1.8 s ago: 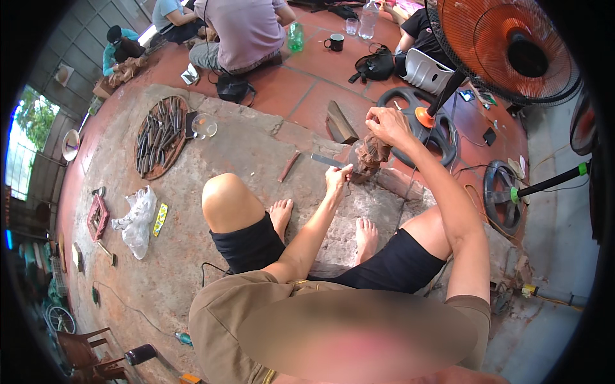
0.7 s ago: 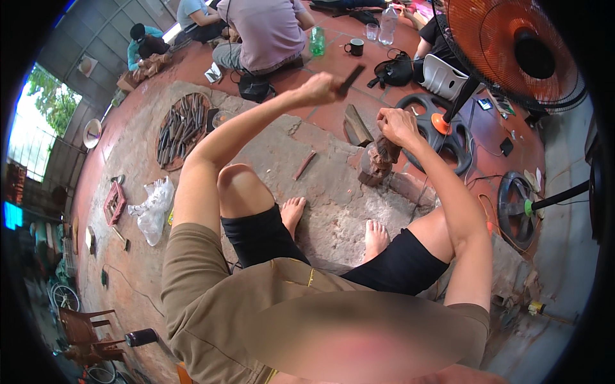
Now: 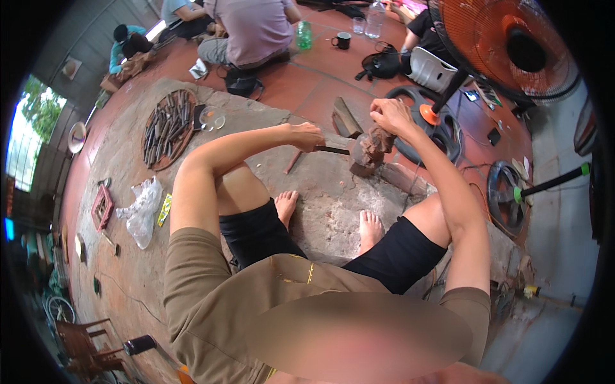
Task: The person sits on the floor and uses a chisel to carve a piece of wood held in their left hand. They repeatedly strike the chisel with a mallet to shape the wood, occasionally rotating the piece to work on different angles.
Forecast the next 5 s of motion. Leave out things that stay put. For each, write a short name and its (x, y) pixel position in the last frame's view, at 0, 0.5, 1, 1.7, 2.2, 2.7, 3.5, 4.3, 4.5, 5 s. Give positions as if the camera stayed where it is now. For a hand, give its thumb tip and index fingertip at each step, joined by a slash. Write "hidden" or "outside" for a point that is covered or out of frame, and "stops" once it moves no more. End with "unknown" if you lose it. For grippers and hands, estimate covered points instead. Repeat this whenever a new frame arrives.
flat metal chisel blade: (331, 150) (327, 147) (329, 147) (342, 142) (341, 139) (331, 138) (337, 143) (340, 148) stops
right hand: (374, 113)/(375, 110) (369, 109)/(371, 102) (389, 93)/(396, 83) (430, 79)/(444, 70) (393, 25)/(403, 13) (386, 2)/outside (378, 115)/(376, 104) (380, 120)/(383, 92) (381, 121)/(385, 91) (382, 124)/(388, 98)

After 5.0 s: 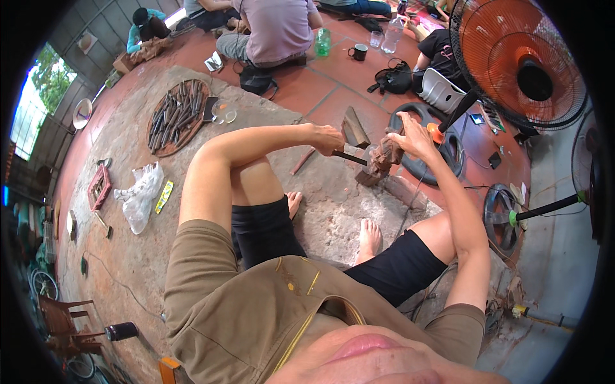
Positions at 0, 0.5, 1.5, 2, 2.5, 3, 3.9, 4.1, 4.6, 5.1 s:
flat metal chisel blade: (349, 157) (344, 155) (342, 157) (341, 155) (344, 161) (347, 167) (346, 181) stops
carved wooden statue: (381, 160) (379, 160) (373, 155) (376, 155) (373, 154) (372, 147) (368, 150) stops
left hand: (330, 153)/(332, 152) (325, 152)/(328, 151) (325, 153)/(325, 152) (322, 152)/(324, 151) (324, 156)/(327, 156) (328, 163)/(330, 162) (324, 173)/(326, 173) stops
right hand: (392, 136)/(401, 112) (393, 135)/(397, 116) (382, 144)/(375, 132) (383, 134)/(385, 129) (381, 134)/(382, 129) (386, 131)/(385, 124) stops

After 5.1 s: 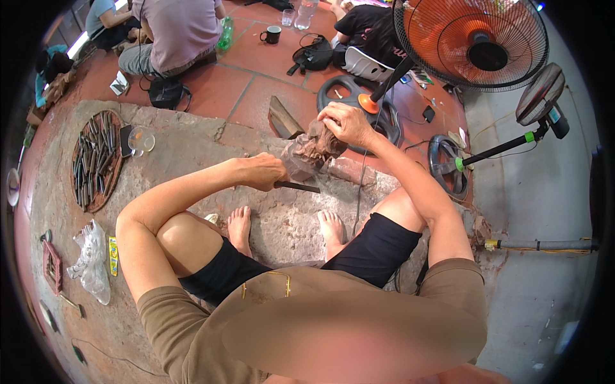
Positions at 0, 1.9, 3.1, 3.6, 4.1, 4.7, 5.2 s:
flat metal chisel blade: (297, 186) (297, 186) (296, 187) (295, 185) (294, 157) (254, 27) (249, 153)
left hand: (271, 184)/(273, 182) (273, 185)/(275, 182) (273, 185)/(275, 183) (274, 184)/(275, 182) (271, 161)/(275, 157) (272, 47)/(272, 44) (272, 144)/(269, 142)
right hand: (328, 121)/(326, 118) (327, 121)/(325, 118) (327, 121)/(325, 119) (327, 121)/(323, 119) (317, 116)/(311, 116) (331, 110)/(323, 109) (331, 108)/(323, 107)

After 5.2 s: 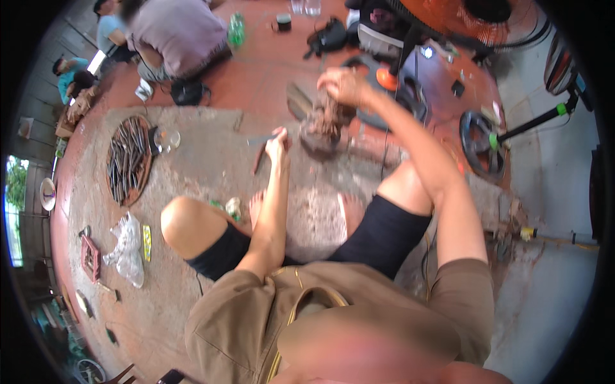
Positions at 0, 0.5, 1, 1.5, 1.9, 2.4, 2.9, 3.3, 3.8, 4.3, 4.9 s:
flat metal chisel blade: (267, 139) (274, 143) (274, 140) (274, 130) (277, 123) (277, 130) (282, 126) stops
left hand: (288, 128)/(286, 127) (290, 135)/(289, 138) (294, 131)/(292, 133) (294, 128)/(290, 130) (296, 123)/(293, 126) (299, 127)/(297, 131) (299, 125)/(297, 131) (299, 126)/(300, 132) (304, 126)/(305, 129) (302, 127)/(299, 130) (301, 127)/(298, 129)
right hand: (333, 86)/(326, 86) (329, 81)/(326, 80) (328, 82)/(324, 81) (327, 85)/(325, 84) (327, 87)/(325, 86) (333, 86)/(328, 83) (330, 89)/(325, 90) (329, 93)/(326, 92) (331, 96)/(328, 95) stops

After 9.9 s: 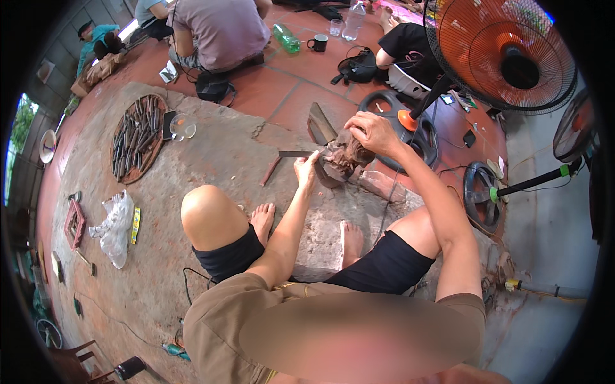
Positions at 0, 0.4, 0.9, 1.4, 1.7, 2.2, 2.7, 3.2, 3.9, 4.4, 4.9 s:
flat metal chisel blade: (298, 155) (299, 155) (298, 154) (299, 154) (300, 154) (299, 153) (302, 153) (294, 153) (302, 150) (306, 152) (309, 148)
right hand: (354, 129)/(353, 127) (356, 129)/(353, 127) (357, 129)/(353, 128) (357, 130)/(354, 128) (358, 130)/(354, 128) (357, 128)/(353, 127) (359, 125)/(354, 118) (356, 117)/(349, 115) (360, 127)/(354, 128) (371, 125)/(363, 125) (377, 119)/(371, 120)

